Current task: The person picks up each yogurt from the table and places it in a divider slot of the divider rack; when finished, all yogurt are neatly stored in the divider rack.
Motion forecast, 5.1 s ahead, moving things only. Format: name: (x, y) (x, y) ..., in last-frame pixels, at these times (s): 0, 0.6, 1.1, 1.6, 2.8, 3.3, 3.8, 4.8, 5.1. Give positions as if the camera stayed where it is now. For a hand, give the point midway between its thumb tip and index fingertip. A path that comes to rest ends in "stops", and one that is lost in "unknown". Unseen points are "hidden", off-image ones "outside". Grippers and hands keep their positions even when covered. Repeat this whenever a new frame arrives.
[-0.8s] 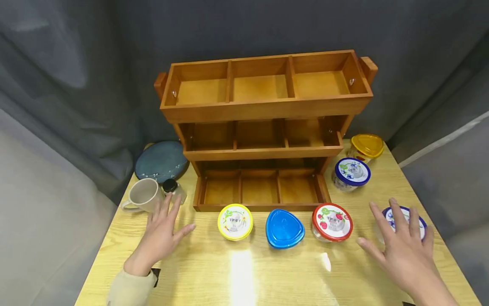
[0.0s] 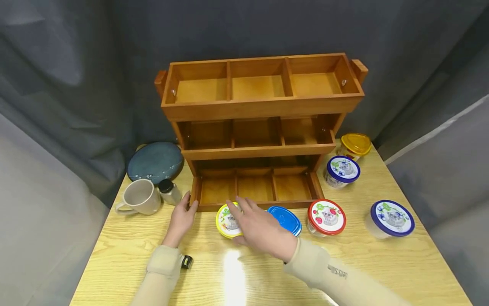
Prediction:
yogurt cup with round yellow-rimmed lid: (228, 222) (226, 224) (229, 229) (223, 193) (213, 185) (213, 186) stops
right hand: (237, 220) (236, 221) (242, 227) (230, 191) (221, 180) (221, 182) (246, 184) (281, 225) (284, 227)

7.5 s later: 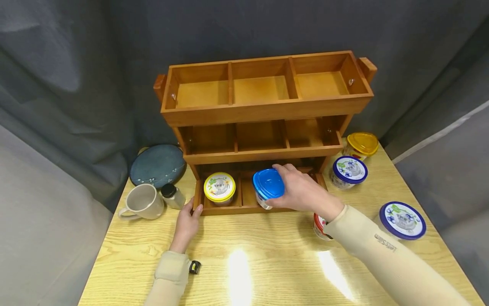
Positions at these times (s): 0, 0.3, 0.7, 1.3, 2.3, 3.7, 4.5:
yogurt cup with triangular blue lid: (269, 187) (265, 183) (262, 180) stops
strawberry yogurt cup with red-rimmed lid: (321, 225) (321, 225) (321, 225) (321, 225) (321, 225) (321, 225) (348, 218)
right hand: (275, 183) (272, 180) (270, 177) (266, 179) (280, 179) (349, 220) (341, 220)

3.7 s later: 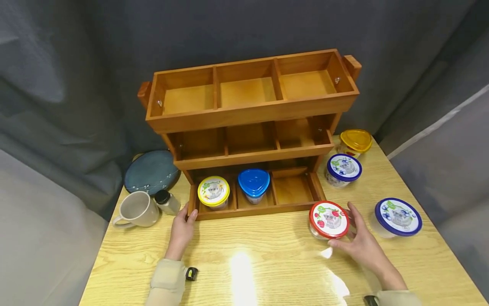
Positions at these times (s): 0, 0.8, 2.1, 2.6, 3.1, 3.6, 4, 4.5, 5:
strawberry yogurt cup with red-rimmed lid: (329, 221) (329, 221) (313, 185) (303, 181) (295, 183) stops
right hand: (344, 219) (336, 219) (321, 185) (312, 179) (303, 181) (303, 182) (308, 182) (357, 176) (411, 192)

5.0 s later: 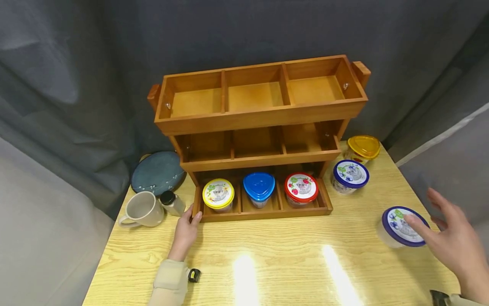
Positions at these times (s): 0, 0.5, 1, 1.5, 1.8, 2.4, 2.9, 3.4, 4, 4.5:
blueberry yogurt cup with round blue-rimmed lid: (403, 227) (403, 227) (406, 228) (403, 228) (402, 228) (405, 231) (388, 221) (337, 227) (313, 211) (297, 122)
right hand: (420, 200) (428, 222) (420, 226) (408, 224) (408, 224) (410, 225) (396, 215) (354, 218) (338, 201) (306, 122)

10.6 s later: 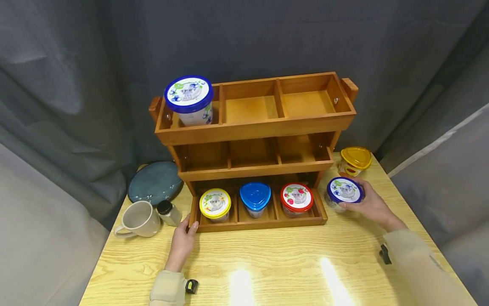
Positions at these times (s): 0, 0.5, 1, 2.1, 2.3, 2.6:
blueberry yogurt cup with round blue-rimmed lid: (344, 193) (361, 199) (375, 213) (311, 83) (291, 70) (268, 68)
right hand: (353, 189) (369, 196) (388, 208) (330, 84) (309, 66) (284, 61)

